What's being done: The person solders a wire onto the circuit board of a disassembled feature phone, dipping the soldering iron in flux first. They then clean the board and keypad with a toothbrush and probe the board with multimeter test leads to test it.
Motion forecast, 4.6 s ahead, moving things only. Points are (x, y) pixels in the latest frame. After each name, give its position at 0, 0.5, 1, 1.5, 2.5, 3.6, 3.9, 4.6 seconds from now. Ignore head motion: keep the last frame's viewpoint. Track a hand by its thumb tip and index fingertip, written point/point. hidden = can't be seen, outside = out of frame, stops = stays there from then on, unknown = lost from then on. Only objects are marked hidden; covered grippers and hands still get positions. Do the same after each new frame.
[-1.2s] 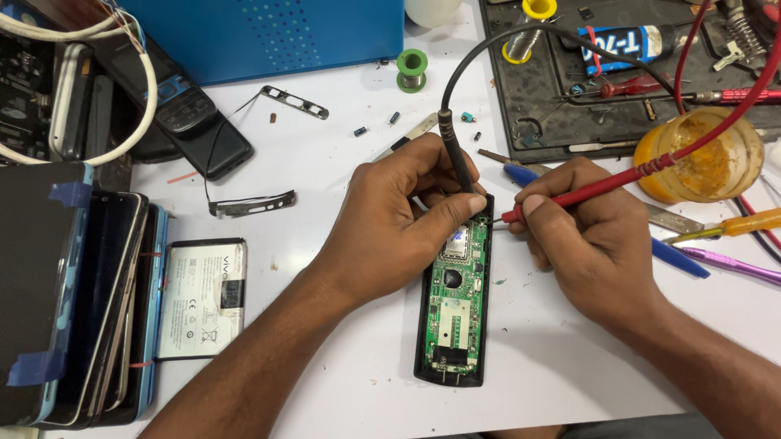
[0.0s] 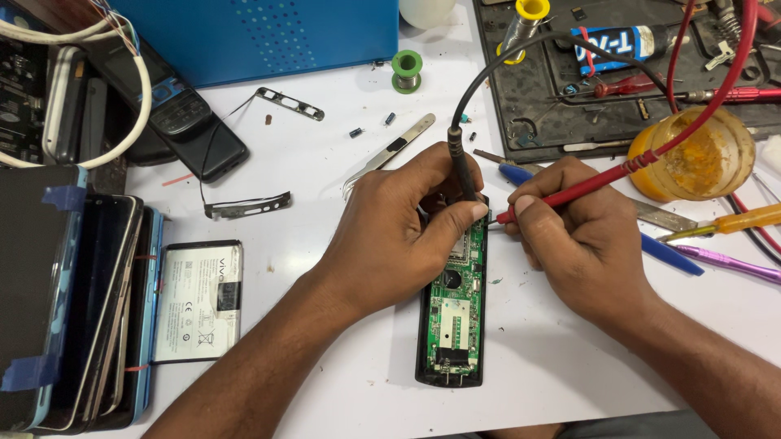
black multimeter probe: (461, 167) (459, 166) (461, 166) (445, 145) (445, 142) (464, 174) stops
left hand: (476, 210)/(473, 192) (475, 210)/(472, 192) (476, 209)/(473, 192) (465, 203)/(461, 176) (465, 203)/(460, 181) (477, 226)/(474, 208) stops
right hand: (526, 203)/(520, 207) (525, 201)/(520, 206) (526, 202)/(521, 206) (533, 211)/(523, 217) (519, 223)/(514, 229) stops

